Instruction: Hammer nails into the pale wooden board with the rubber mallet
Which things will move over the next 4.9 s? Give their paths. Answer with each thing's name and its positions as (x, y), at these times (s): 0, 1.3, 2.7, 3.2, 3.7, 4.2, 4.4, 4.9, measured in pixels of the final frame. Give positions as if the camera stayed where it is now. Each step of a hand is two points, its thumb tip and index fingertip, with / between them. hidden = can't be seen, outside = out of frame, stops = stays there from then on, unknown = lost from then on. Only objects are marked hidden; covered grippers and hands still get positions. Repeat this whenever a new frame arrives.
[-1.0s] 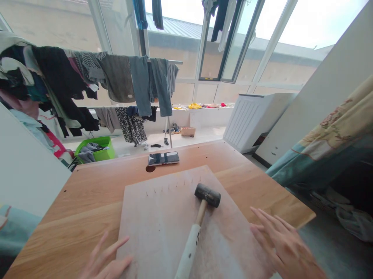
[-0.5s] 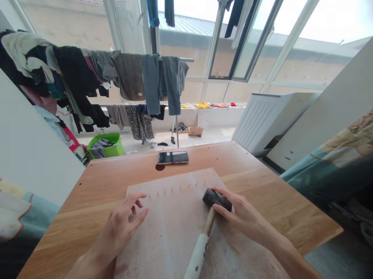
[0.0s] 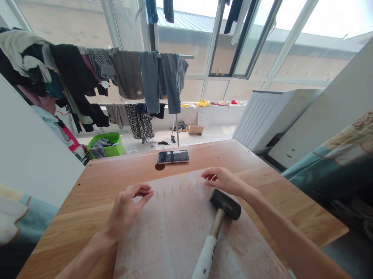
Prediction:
rubber mallet: (220, 219) (220, 219) (220, 219) (220, 219) (220, 219) (231, 223) (238, 223) (237, 213)
pale wooden board: (185, 231) (185, 231) (140, 240) (116, 248) (188, 233) (192, 231) stops
steel nail: hidden hidden (118, 215) (118, 215) (118, 215) (169, 209) (163, 207) (201, 184)
left hand: (153, 193)/(151, 191) (172, 189)/(173, 186) unknown
right hand: (206, 182)/(203, 181) (182, 185)/(181, 192) (210, 225)/(201, 215) (188, 235)/(181, 216) (252, 226)/(246, 215) (221, 237)/(221, 241) (232, 240)/(233, 238) (245, 232)/(240, 215)

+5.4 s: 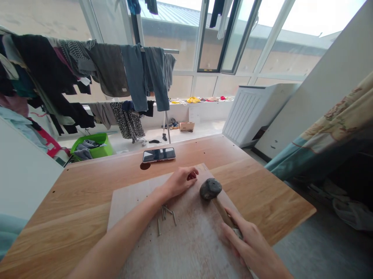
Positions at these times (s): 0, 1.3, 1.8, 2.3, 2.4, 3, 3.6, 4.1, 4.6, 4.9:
rubber mallet: (220, 207) (217, 190) (223, 201) (225, 201) (225, 201) (221, 200) (211, 193) (215, 187) (207, 186) (209, 187)
steel nail: (174, 219) (174, 219) (182, 208) (189, 198) (191, 196) (189, 180) stops
left hand: (195, 180)/(199, 177) (190, 189)/(193, 183) (177, 223)/(176, 218) (186, 217)/(192, 219) (185, 202)/(191, 203) (184, 182)/(184, 187) (186, 182)/(192, 182) (184, 183)/(191, 178) stops
right hand: (221, 221)/(215, 209) (217, 201)/(214, 187) (225, 213)/(221, 198) (228, 215)/(223, 200) (228, 214)/(223, 199) (223, 214)/(220, 198) (211, 205)/(207, 191) (215, 198)/(212, 185) (207, 196)/(204, 182) (208, 197)/(206, 182)

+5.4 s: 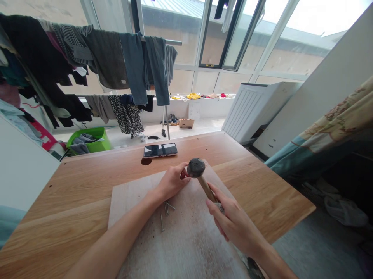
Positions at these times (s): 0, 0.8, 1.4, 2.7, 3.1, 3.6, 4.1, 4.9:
rubber mallet: (206, 188) (214, 201) (213, 198) (198, 191) (204, 193) (203, 193) (191, 192) (195, 194)
steel nail: (171, 206) (176, 189) (179, 178) hidden (181, 181) (181, 181) hidden hidden
steel nail: hidden hidden (171, 206) hidden hidden (168, 182) (171, 181) (172, 183)
left hand: (188, 178)/(191, 175) (172, 203)/(174, 206) (181, 179)/(183, 178) (174, 194)/(176, 190) (172, 210)/(180, 211) (171, 183)/(174, 183) (171, 184)/(174, 180) (154, 202)/(163, 203)
right hand: (206, 198)/(203, 184) (218, 216)/(214, 200) (216, 214)/(212, 198) (200, 204)/(196, 189) (206, 207)/(202, 191) (205, 206)/(201, 191) (192, 206)/(187, 190) (197, 208)/(192, 194)

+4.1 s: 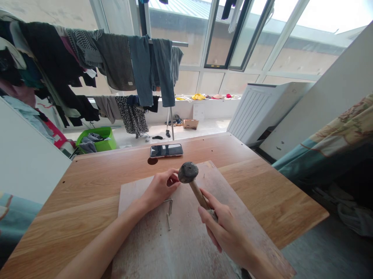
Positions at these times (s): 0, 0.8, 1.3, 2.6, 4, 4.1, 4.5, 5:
rubber mallet: (198, 192) (202, 195) (203, 194) (186, 195) (193, 193) (193, 193) (191, 195) (183, 197)
steel nail: (167, 201) (172, 203) (168, 185) (169, 184) (170, 186) (170, 186) (170, 186) hidden
steel nail: (170, 208) (170, 208) (170, 208) (170, 208) (158, 187) (157, 189) (158, 188) (161, 188)
left hand: (178, 184)/(181, 180) (161, 201)/(170, 203) (168, 186)/(171, 186) (167, 186)/(169, 184) (156, 189)/(160, 188) (159, 189)/(162, 188) (160, 189)/(163, 190) (161, 189)/(165, 180)
right hand: (199, 207)/(194, 191) (204, 209)/(199, 195) (205, 208)/(199, 193) (187, 210)/(184, 193) (194, 208)/(190, 192) (194, 208)/(190, 193) (192, 209)/(189, 194) (184, 212)/(181, 195)

